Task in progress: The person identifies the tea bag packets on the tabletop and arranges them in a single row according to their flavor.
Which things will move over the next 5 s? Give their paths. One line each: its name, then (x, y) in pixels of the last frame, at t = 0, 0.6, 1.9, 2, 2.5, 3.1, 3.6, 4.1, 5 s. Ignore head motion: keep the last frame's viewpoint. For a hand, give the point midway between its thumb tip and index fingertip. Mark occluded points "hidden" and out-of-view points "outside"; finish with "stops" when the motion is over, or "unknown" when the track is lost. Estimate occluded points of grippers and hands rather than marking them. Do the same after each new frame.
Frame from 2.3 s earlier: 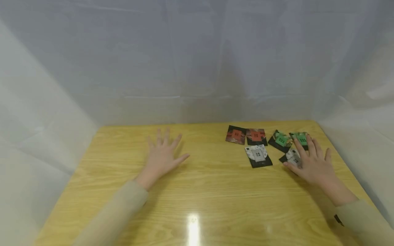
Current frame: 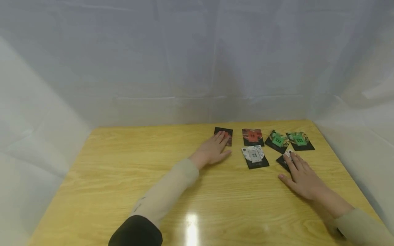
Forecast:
red and black tea packet: (223, 137) (216, 140) (184, 151) (183, 151) (182, 151) (179, 152) (164, 155) (158, 154) (156, 154)
left hand: (224, 143) (215, 148) (183, 155) (184, 153) (190, 151) (183, 159) (166, 164) (159, 164) (164, 154)

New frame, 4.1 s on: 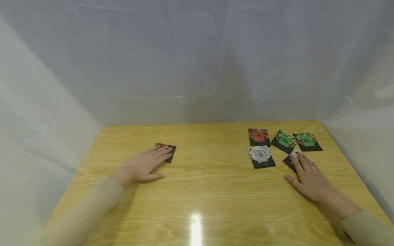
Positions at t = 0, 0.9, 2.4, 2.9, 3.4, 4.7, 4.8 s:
red and black tea packet: (164, 152) (162, 152) (144, 150) (140, 151) stops
left hand: (165, 162) (170, 153) (149, 157) (144, 159) (142, 158) (179, 150) (187, 149)

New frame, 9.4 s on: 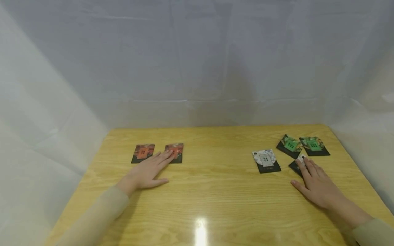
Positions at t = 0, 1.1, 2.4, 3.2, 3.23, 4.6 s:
left hand: (168, 166) (167, 165) (220, 161) (255, 165) (257, 166) (259, 173)

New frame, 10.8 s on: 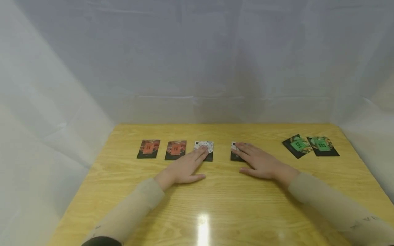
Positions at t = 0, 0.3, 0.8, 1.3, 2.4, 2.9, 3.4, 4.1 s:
white and black tea packet: (241, 152) (236, 152) (232, 152) stops
right hand: (230, 158) (224, 159) (221, 158) (219, 158) (236, 146) (258, 144) (276, 146) (278, 148)

